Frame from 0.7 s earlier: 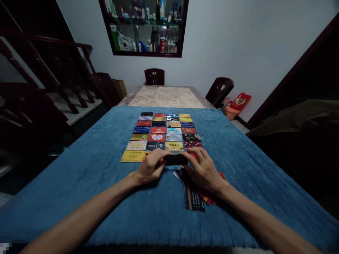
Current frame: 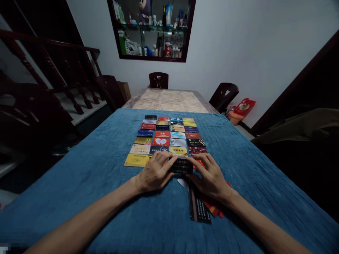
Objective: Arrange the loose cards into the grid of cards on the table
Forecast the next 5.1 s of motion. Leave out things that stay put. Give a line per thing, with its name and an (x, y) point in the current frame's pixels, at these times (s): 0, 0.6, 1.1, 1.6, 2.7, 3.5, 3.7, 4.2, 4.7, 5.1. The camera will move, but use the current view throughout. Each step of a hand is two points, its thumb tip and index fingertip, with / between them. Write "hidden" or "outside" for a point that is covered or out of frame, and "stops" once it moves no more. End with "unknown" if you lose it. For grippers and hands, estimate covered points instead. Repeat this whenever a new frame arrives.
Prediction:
black card with white text: (182, 167) (177, 158) (163, 130) (154, 116) (152, 118) stops
left hand: (173, 171)/(180, 156) (167, 161)/(176, 149) (155, 136)/(162, 126) (148, 120)/(152, 115) (147, 119)/(150, 118) (146, 120)/(151, 118) (145, 119)/(150, 115) (152, 126)/(157, 122) (163, 142)/(171, 136) (179, 164)/(187, 158)
right hand: (189, 170)/(185, 157) (183, 163)/(180, 149) (171, 135)/(165, 126) (160, 119)/(157, 114) (157, 119)/(154, 118) (157, 119)/(155, 117) (158, 118)/(156, 116) (162, 119)/(161, 118) (173, 131)/(171, 131) (188, 148)/(186, 148)

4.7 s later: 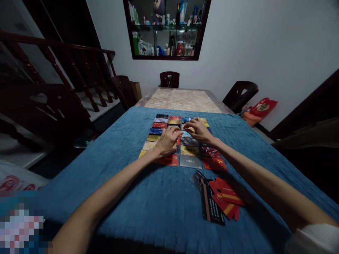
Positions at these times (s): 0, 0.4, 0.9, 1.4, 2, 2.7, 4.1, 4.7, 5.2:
red card: (229, 192) (229, 192) (229, 192) (229, 192) (229, 192) (224, 190) (216, 176) (213, 172) (212, 171)
left hand: (175, 140)/(183, 134) (191, 163)/(200, 157) (214, 197)/(214, 180) (219, 210)/(217, 185) (217, 210)/(213, 185) (217, 207)/(217, 189) (205, 180)/(209, 179) (198, 175)/(209, 168) (199, 175)/(210, 167)
right hand: (185, 129)/(183, 129) (201, 147)/(199, 148) (232, 194)/(221, 172) (232, 203)/(218, 179) (226, 200)/(216, 180) (227, 203)/(221, 195) (228, 185)/(221, 182) (225, 179)/(218, 167) (224, 178)/(218, 169)

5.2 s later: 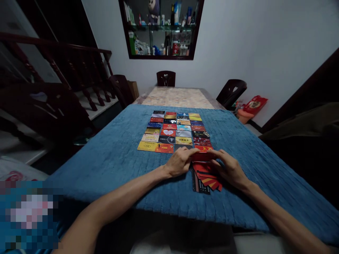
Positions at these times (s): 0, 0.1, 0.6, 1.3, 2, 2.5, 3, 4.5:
red card: (202, 157) (203, 157) (202, 157) (197, 149) (190, 137) (180, 122) (173, 112) (172, 112)
left hand: (190, 159)/(199, 152) (191, 159)/(199, 152) (190, 158)/(199, 152) (187, 154)/(196, 146) (183, 144)/(188, 133) (174, 129)/(178, 120) (169, 116)/(171, 112) (167, 115)/(169, 115)
right hand: (211, 160)/(206, 152) (211, 160)/(206, 152) (207, 161)/(204, 152) (206, 154)/(202, 142) (196, 143)/(191, 130) (187, 128)/(182, 120) (179, 114)/(176, 113) (175, 115)/(174, 114)

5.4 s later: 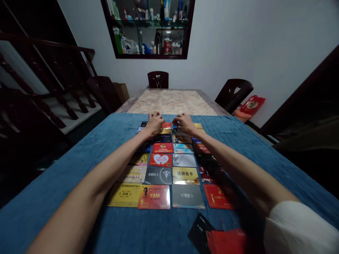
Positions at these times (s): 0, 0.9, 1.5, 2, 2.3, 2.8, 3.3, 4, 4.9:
red card: (233, 243) (233, 243) (233, 243) (233, 243) (228, 242) (227, 240) (224, 234) (219, 215) (217, 212)
left hand: (161, 126)/(164, 125) (188, 174)/(196, 174) outside outside outside outside outside/(230, 251) (210, 237)/(225, 225) (204, 232)/(227, 228)
right hand: (175, 124)/(172, 124) (202, 158)/(199, 160) (254, 248)/(248, 243) outside outside outside (252, 250)/(236, 243) (245, 234)/(234, 223) (241, 235)/(234, 221)

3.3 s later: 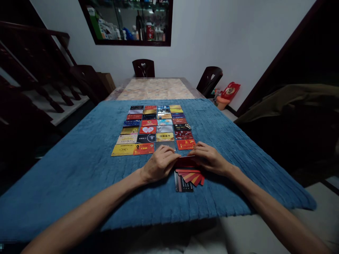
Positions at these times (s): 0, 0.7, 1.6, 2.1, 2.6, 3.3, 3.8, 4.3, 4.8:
red card: (185, 161) (183, 154) (181, 150) (180, 147) (178, 143) (165, 128) (155, 111) (152, 105) (151, 104)
left hand: (177, 160)/(181, 157) (173, 156)/(181, 150) (169, 152)/(178, 145) (170, 152)/(178, 141) (169, 148)/(176, 136) (158, 132)/(162, 123) (149, 116)/(153, 109) (147, 109)/(149, 105) (146, 108)/(148, 105)
right hand: (192, 157)/(187, 157) (192, 154)/(186, 150) (189, 154)/(183, 145) (189, 151)/(184, 140) (185, 147)/(179, 135) (171, 133)/(166, 123) (160, 116)/(159, 109) (157, 109)/(156, 103) (156, 107)/(155, 104)

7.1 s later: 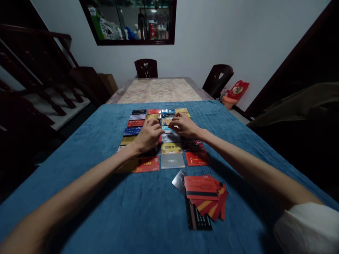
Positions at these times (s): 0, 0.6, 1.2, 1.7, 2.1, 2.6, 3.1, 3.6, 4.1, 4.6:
glossy black card: (180, 182) (180, 182) (179, 183) (169, 184) (165, 183) (165, 175) (165, 168) (165, 167) (165, 166) (164, 160)
left hand: (160, 134)/(164, 135) (178, 190)/(185, 184) (175, 194)/(178, 187) (160, 196)/(165, 188) (158, 197)/(160, 192) (157, 181)/(158, 185) (155, 173)/(160, 174) (155, 170)/(159, 170) (154, 167)/(158, 166) (152, 167)/(159, 159)
right hand: (171, 127)/(169, 129) (183, 161)/(180, 161) (183, 184)/(184, 180) (174, 198)/(172, 182) (173, 203)/(168, 185) (174, 180)/(167, 179) (175, 174)/(167, 168) (172, 176)/(165, 166) (172, 173)/(165, 164) (171, 168)/(165, 155)

